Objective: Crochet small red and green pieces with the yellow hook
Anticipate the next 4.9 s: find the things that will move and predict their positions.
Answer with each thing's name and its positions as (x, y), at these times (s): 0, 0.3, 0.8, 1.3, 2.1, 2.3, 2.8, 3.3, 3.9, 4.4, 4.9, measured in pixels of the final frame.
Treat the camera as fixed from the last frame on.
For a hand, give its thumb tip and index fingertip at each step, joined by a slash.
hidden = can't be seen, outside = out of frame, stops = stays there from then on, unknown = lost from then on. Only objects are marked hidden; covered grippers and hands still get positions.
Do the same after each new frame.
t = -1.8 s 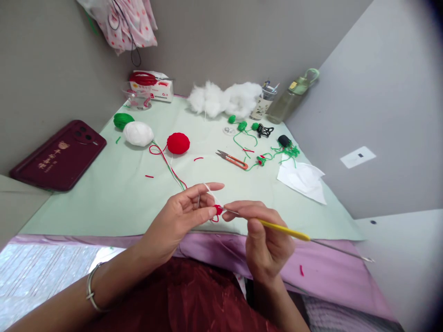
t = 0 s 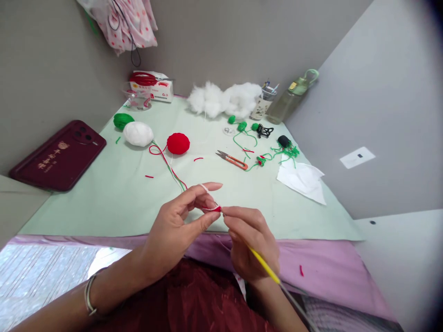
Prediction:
yellow crochet hook: (262, 262) (267, 245) (279, 219) (259, 226) (265, 229) (269, 214) (279, 226) (276, 243) (279, 240) (243, 267) (269, 219)
left hand: (224, 210)/(222, 187) (222, 207)/(224, 190) (219, 205)/(221, 186) (223, 208)/(222, 185) (227, 211)/(218, 175) (225, 205)/(220, 175) (221, 204)/(219, 178) (221, 206)/(217, 178) (221, 202)/(221, 181) (227, 208)/(218, 181) (224, 208)/(223, 188)
right hand: (228, 230)/(222, 219) (236, 225)/(227, 216) (252, 210)/(241, 212) (230, 213)/(221, 209) (234, 216)/(226, 211) (248, 208)/(238, 206) (253, 218)/(241, 215) (245, 227)/(235, 218) (247, 226)/(236, 219) (223, 228)/(217, 219) (246, 212)/(235, 210)

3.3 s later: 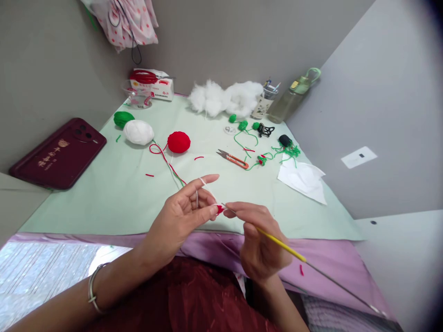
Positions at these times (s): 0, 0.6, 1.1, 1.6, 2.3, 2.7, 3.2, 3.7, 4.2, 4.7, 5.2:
yellow crochet hook: (278, 243) (281, 239) (244, 266) (271, 218) (266, 211) (273, 207) (257, 254) (265, 218) (271, 213) (269, 214) (269, 201)
small red and white crochet piece: (220, 209) (219, 209) (222, 209) (222, 211) (221, 209) (220, 211) (219, 207) (221, 208) (215, 201) (219, 205) (215, 210)
left hand: (222, 204)/(218, 177) (222, 201)/(222, 180) (228, 206)/(219, 180) (225, 206)/(224, 186) (226, 208)/(226, 187) (224, 208)/(226, 188) (225, 207)/(223, 183) (225, 204)/(225, 186) (216, 195)/(220, 182) (221, 201)/(224, 182) (220, 205)/(227, 191)
right hand: (246, 225)/(236, 216) (248, 225)/(238, 218) (224, 227)/(218, 217) (247, 210)/(236, 209) (238, 204)/(231, 203) (255, 205)/(242, 207) (227, 224)/(217, 212) (237, 206)/(227, 202) (247, 202)/(239, 201) (243, 206)/(234, 204) (257, 199)/(245, 202)

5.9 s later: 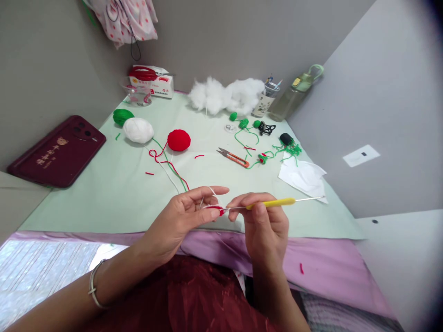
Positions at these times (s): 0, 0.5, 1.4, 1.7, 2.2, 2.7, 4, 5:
yellow crochet hook: (271, 204) (237, 253) (261, 224) (276, 209) (263, 199) (236, 250) (276, 216) (265, 202)
small red and white crochet piece: (220, 211) (220, 205) (220, 204) (213, 201) (219, 208) (216, 205) (211, 199) (219, 206)
left hand: (225, 209)/(228, 191) (225, 206)/(226, 184) (225, 201)/(223, 181) (220, 198)/(223, 184) (225, 207)/(227, 189) (224, 204)/(222, 183) (218, 196)/(223, 185) (224, 204)/(227, 188)
right hand: (256, 203)/(242, 205) (226, 220)/(213, 211) (228, 208)/(219, 202) (250, 202)/(240, 201) (250, 196)/(239, 199) (222, 223)/(213, 212) (245, 206)/(236, 200) (242, 197)/(236, 197)

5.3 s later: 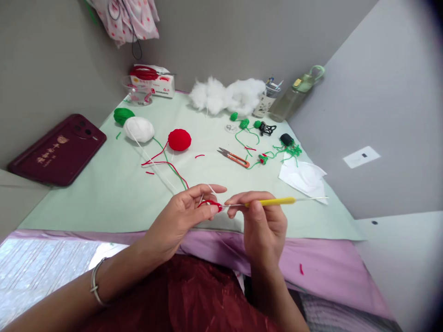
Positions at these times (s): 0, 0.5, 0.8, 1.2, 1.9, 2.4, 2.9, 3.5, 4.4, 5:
yellow crochet hook: (272, 202) (246, 249) (265, 212) (272, 208) (268, 229) (259, 214) (266, 205) (267, 229) (270, 209) (272, 220)
small red and white crochet piece: (218, 207) (219, 205) (220, 206) (214, 201) (215, 204) (218, 206) (215, 201) (216, 203) (211, 198) (217, 203)
left hand: (223, 204)/(227, 191) (223, 201)/(225, 185) (226, 204)/(225, 182) (220, 197)/(221, 183) (222, 203)/(221, 183) (224, 202)/(224, 181) (219, 197)/(221, 180) (222, 202)/(221, 179) (219, 196)/(220, 183) (220, 200)/(220, 185)
right hand: (252, 200)/(240, 202) (228, 217)/(218, 208) (237, 204)/(227, 200) (246, 201)/(235, 200) (235, 217)/(224, 208) (235, 204)/(224, 201) (241, 198)/(233, 198) (233, 215)/(224, 205) (244, 202)/(233, 200) (242, 210)/(230, 203)

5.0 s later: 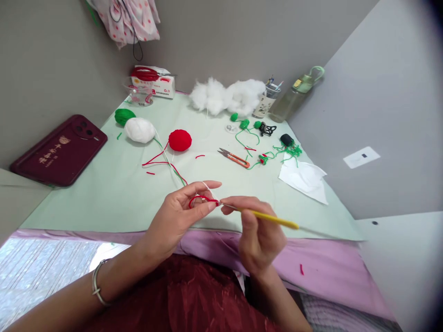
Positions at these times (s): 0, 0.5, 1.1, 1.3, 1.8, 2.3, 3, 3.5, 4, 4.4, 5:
yellow crochet hook: (271, 219) (270, 206) (268, 202) (254, 199) (252, 167) (250, 115) (175, 102) (180, 112) (182, 115) (181, 115) (185, 120)
small red and white crochet piece: (217, 203) (216, 203) (210, 199) (217, 199) (224, 182) (216, 138) (176, 120) (185, 131) (186, 134) (186, 133) (190, 140)
orange thread snips: (235, 158) (235, 158) (235, 158) (235, 158) (235, 158) (230, 151) (224, 144) (196, 135) (198, 136) (197, 135) (200, 148)
left hand: (220, 200)/(220, 185) (219, 198)/(221, 181) (216, 193)/(219, 181) (223, 197)/(225, 186) (214, 174)/(216, 161) (213, 128)/(214, 137) (184, 119)/(184, 126) (192, 125)/(190, 135) (193, 131)/(192, 138) (194, 128)/(193, 137) (198, 138)/(194, 142)
right hand: (242, 209)/(230, 202) (248, 202)/(235, 200) (246, 198)/(236, 198) (230, 193)/(221, 193) (241, 163)/(228, 168) (219, 116)/(211, 128) (233, 153)/(224, 153) (199, 134)/(191, 154) (197, 135)/(193, 156) (197, 135)/(194, 156) (190, 150)/(190, 149)

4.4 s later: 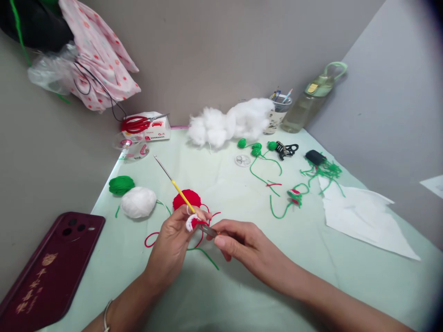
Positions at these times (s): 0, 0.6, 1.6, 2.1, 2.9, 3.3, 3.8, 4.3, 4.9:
yellow crochet hook: (181, 195) (188, 197) (202, 197) (231, 261) (237, 272) (200, 248) (219, 261) (221, 266) outside
small red and white crochet piece: (193, 222) (200, 227) (213, 225) (218, 229) (219, 235) (201, 222) (212, 230) (213, 234) (247, 327)
orange thread snips: (210, 231) (219, 254) (250, 201) (233, 214) (231, 216) (227, 224) (221, 230) (225, 220) (244, 211)
red yarn ball: (187, 202) (187, 202) (187, 202) (174, 175) (163, 176) stops
left hand: (203, 213)/(203, 221) (211, 224)/(206, 225) (217, 223)/(220, 219) (200, 227)/(215, 232) (201, 232)/(214, 240) (189, 219)/(194, 225) (199, 228)/(206, 234) (201, 231)/(208, 238) (241, 303)/(244, 279)
right hand: (210, 237)/(211, 253) (205, 266)/(204, 241) (227, 209)/(229, 221) (219, 229)/(221, 240) (220, 234)/(222, 247) (235, 217)/(226, 239) (225, 231)/(223, 245) (228, 220)/(228, 236) (259, 320)/(240, 317)

